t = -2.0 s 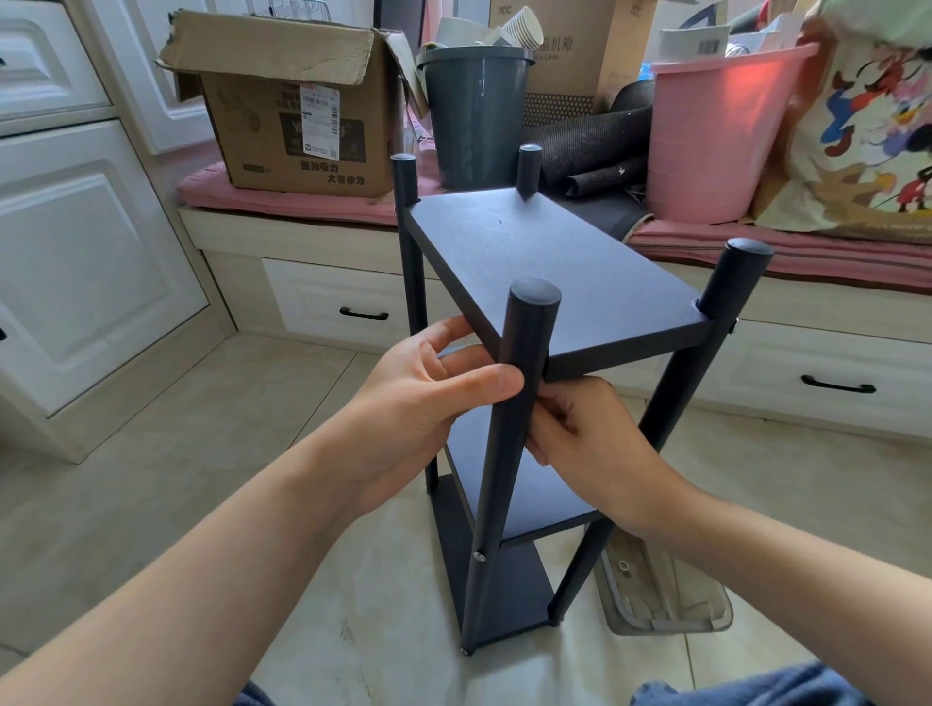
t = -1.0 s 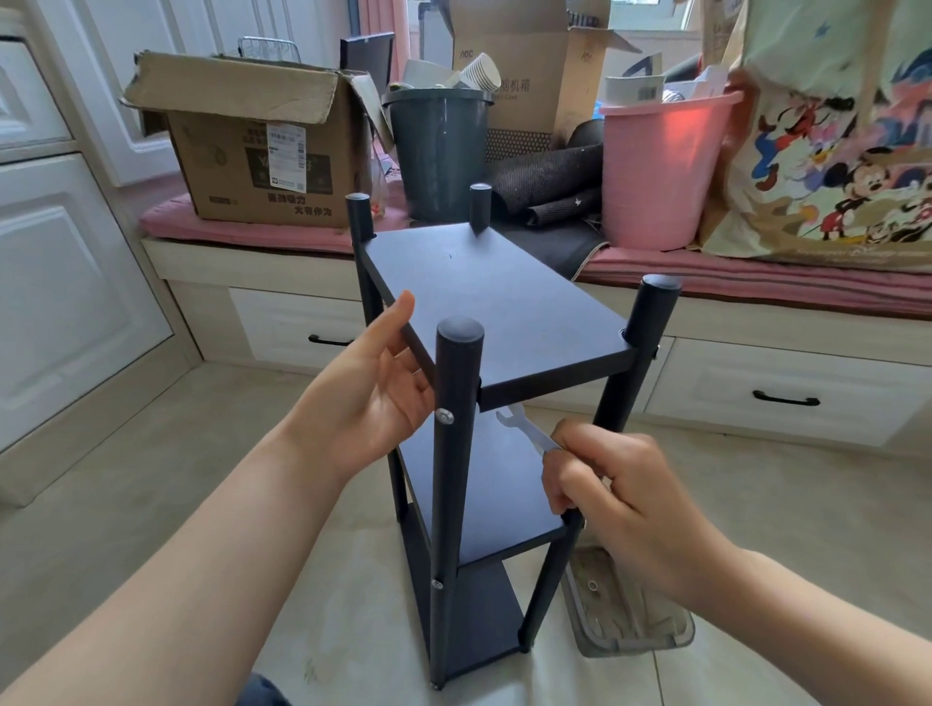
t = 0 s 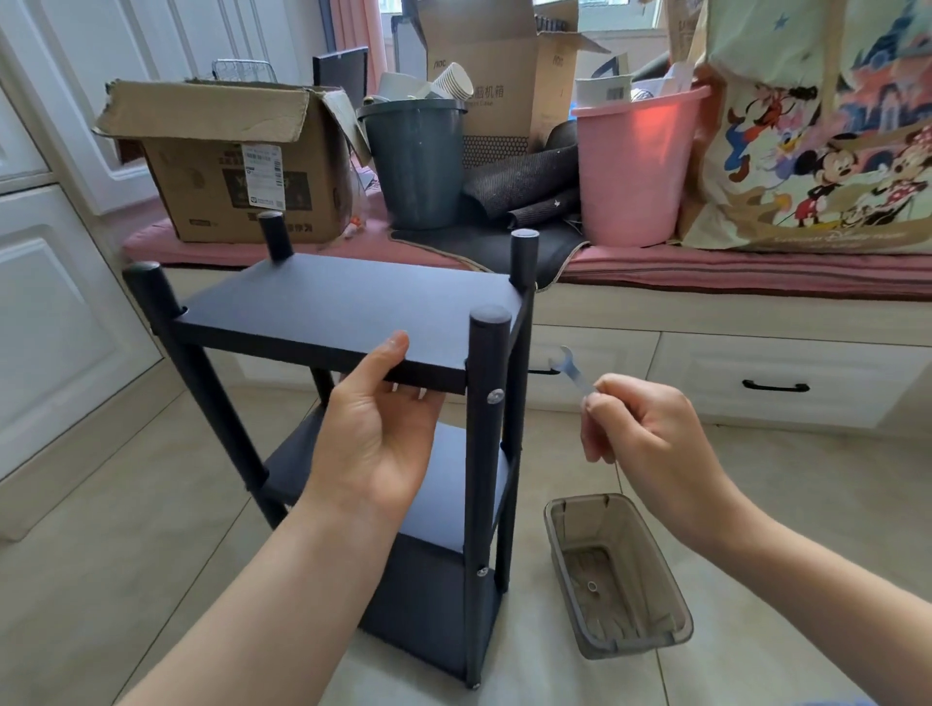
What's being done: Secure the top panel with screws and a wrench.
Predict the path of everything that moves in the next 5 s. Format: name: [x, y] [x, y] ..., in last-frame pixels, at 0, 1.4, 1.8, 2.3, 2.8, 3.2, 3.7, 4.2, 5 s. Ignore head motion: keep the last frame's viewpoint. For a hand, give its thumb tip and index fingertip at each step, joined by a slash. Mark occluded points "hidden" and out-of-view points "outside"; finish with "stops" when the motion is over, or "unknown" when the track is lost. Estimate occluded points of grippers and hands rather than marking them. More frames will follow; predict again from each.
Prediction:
black three-tier shelf rack: [437, 488] [438, 471] [420, 498] [352, 518] [348, 511] [384, 511] [407, 513] [410, 514] [391, 528]
small metal wrench: [577, 377] [460, 409] [436, 421] [332, 449] [324, 433] [369, 433] [386, 447] [394, 441] [365, 450]
left hand: [413, 335]/[407, 319] [377, 339]/[386, 341] [368, 380]/[395, 384] [109, 348]/[175, 404] [229, 398]/[250, 338] [290, 430]/[300, 344] [294, 442]/[315, 340] [290, 443]/[318, 341] [291, 446]/[320, 346]
right hand: [596, 400]/[597, 448] [480, 431]/[469, 464] [456, 439]/[444, 476] [363, 464]/[364, 505] [347, 451]/[324, 485] [394, 434]/[367, 460] [417, 460]/[394, 493] [414, 452]/[388, 479] [368, 472]/[349, 496]

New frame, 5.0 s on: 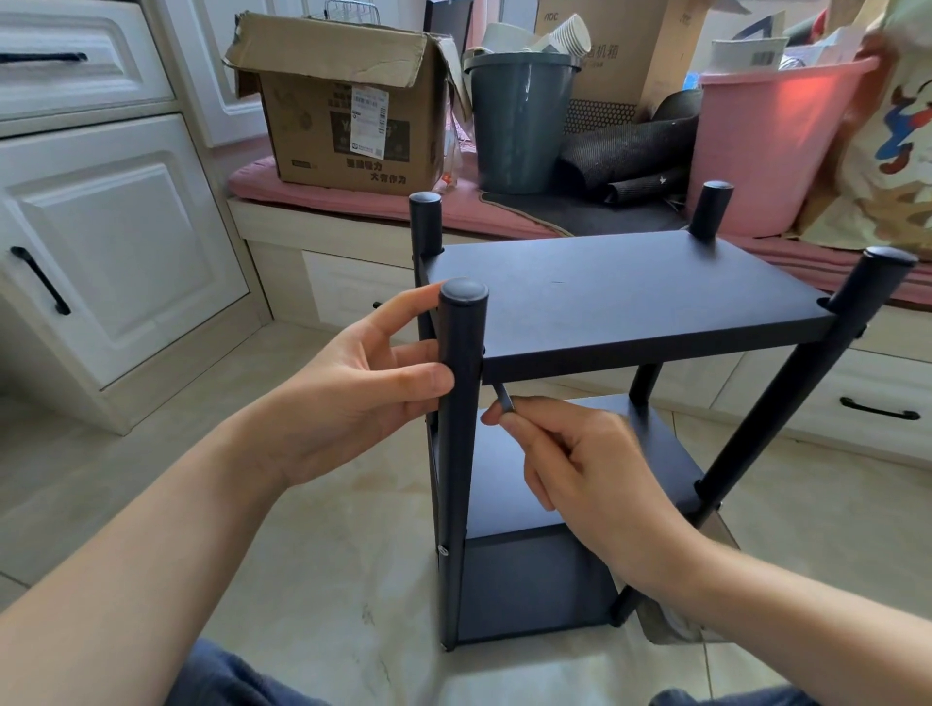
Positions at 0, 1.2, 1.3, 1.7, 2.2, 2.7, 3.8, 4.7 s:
black three-tier shelf rack: [517, 477] [531, 472] [532, 474] [532, 476] [512, 494] [506, 494] [534, 487] [548, 434]
small metal wrench: [504, 397] [533, 393] [532, 394] [522, 395] [490, 395] hidden [524, 412] [480, 511]
left hand: [449, 380]/[470, 289] [448, 380]/[467, 287] [447, 381]/[471, 287] [455, 385]/[474, 288] [449, 385]/[471, 289] [449, 383]/[462, 294] [485, 449]/[473, 280] [438, 408]/[436, 393]
right hand: [505, 419]/[484, 439] [544, 412]/[533, 441] [540, 410]/[531, 442] [529, 409]/[519, 437] [484, 406]/[494, 462] [478, 393]/[482, 436] [535, 434]/[527, 462] [498, 517]/[522, 553]

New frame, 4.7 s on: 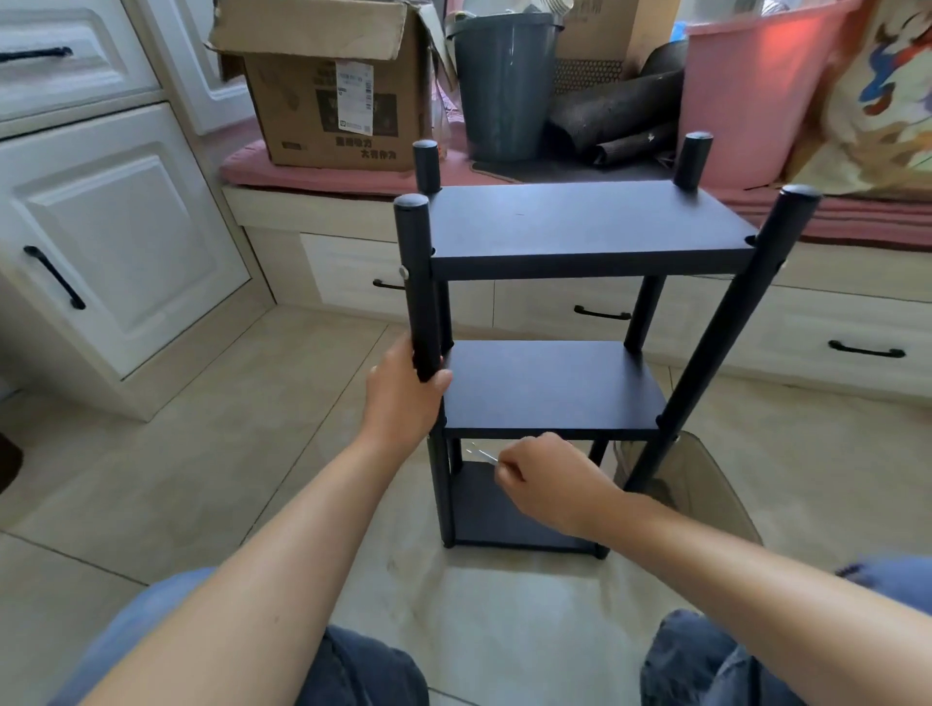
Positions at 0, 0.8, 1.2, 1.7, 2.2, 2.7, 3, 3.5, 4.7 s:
black three-tier shelf rack: [546, 386] [552, 434] [546, 434] [563, 441] [563, 444] [564, 440] stops
small metal wrench: [488, 457] [495, 530] [512, 525] [524, 550] [520, 554] [513, 550] [524, 548] [533, 544] [507, 583]
left hand: [444, 368]/[442, 354] [463, 468]/[446, 444] [398, 504]/[422, 500] [463, 520]/[498, 534] [466, 519]/[499, 526] [467, 502]/[501, 514] [466, 497]/[507, 519] [464, 497]/[500, 514] [463, 506]/[500, 517]
right hand: [505, 462]/[528, 490] [496, 533]/[481, 553] [510, 537]/[505, 529] [531, 564]/[518, 552] [527, 562]/[516, 550] [516, 557]/[506, 543] [524, 557]/[517, 539] [535, 546]/[530, 542] [504, 537]/[502, 546]

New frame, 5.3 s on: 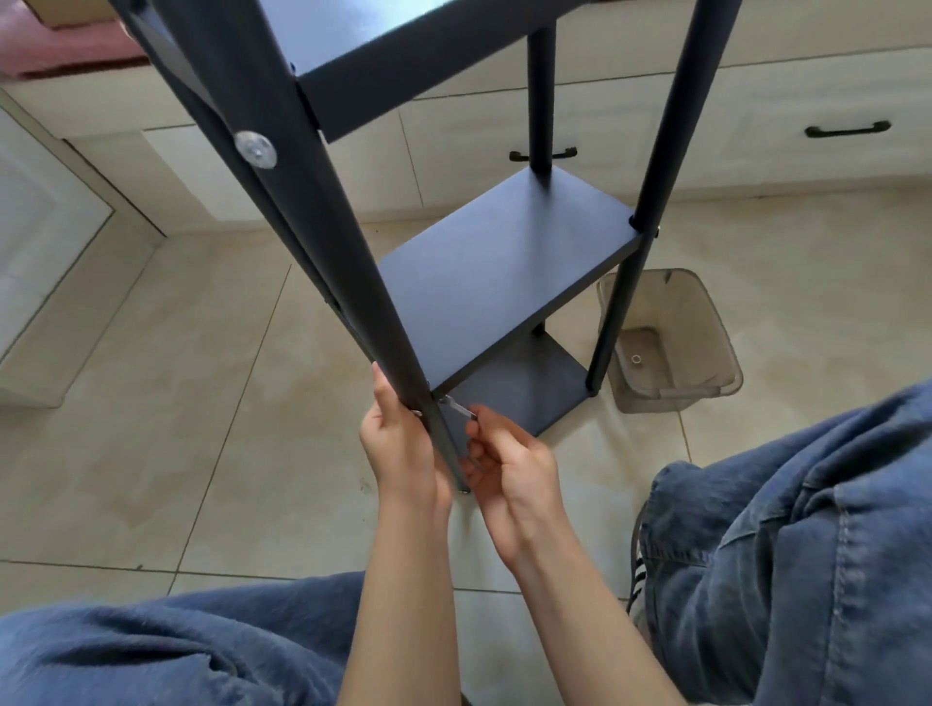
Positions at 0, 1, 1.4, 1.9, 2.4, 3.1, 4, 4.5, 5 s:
black three-tier shelf rack: [502, 269] [502, 254] [504, 253] [504, 254] [504, 256] [495, 254] [414, 260] [414, 260] [402, 262]
small metal wrench: [460, 409] [455, 385] [454, 380] [459, 374] [451, 376] [438, 377] hidden hidden hidden
left hand: [380, 370]/[423, 384] [428, 380]/[400, 348] [428, 379]/[395, 348] [428, 383]/[397, 351] [426, 382]/[394, 352] [412, 381]/[384, 350] [298, 337]/[222, 329] [586, 302]/[540, 250] [550, 322]/[541, 266]
right hand: [472, 415]/[461, 413] [469, 383]/[452, 381] [465, 375]/[450, 373] [468, 370]/[453, 367] [451, 375]/[437, 369] [439, 367]/[429, 370] [515, 381]/[501, 377] [629, 363]/[609, 364] [610, 382]/[591, 363]

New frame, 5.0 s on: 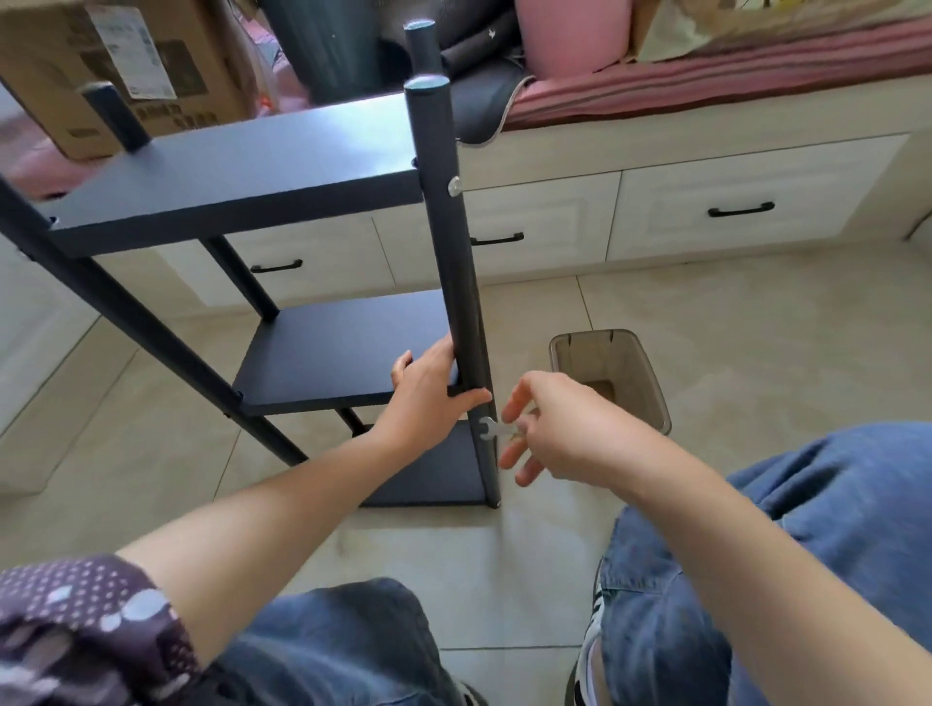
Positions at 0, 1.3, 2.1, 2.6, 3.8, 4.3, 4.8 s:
black three-tier shelf rack: [357, 346] [377, 279] [366, 283] stops
left hand: [485, 387]/[474, 341] [399, 342]/[371, 307] [403, 337]/[330, 303] [404, 339]/[327, 301] [403, 341]/[342, 297] [403, 341]/[347, 297] [396, 347]/[345, 300]
right hand: [520, 434]/[506, 420] [430, 339]/[424, 341] [421, 342]/[412, 338] [421, 340]/[415, 334] [410, 332]/[401, 325] [408, 342]/[404, 333] [404, 347]/[402, 340]

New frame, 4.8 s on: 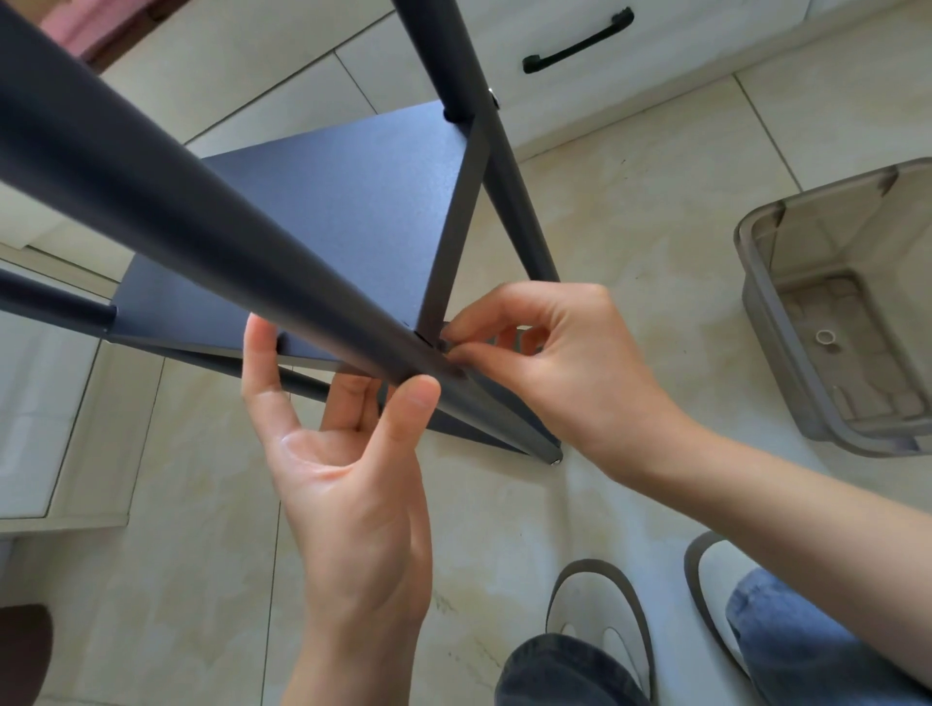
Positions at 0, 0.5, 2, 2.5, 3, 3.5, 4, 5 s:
small metal wrench: [443, 345] hidden [449, 331] [453, 321] [458, 311] [458, 307] [506, 270] [589, 206]
left hand: [428, 384]/[280, 292] [434, 387]/[288, 292] [430, 385]/[293, 292] [444, 380]/[286, 290] [442, 377]/[381, 314] stops
right hand: [451, 356]/[443, 346] [434, 355]/[419, 356] [463, 344]/[451, 341] [444, 356]/[425, 356] [465, 310]/[457, 303] [464, 310]/[456, 299] [447, 357]/[429, 354] [570, 243]/[569, 252]

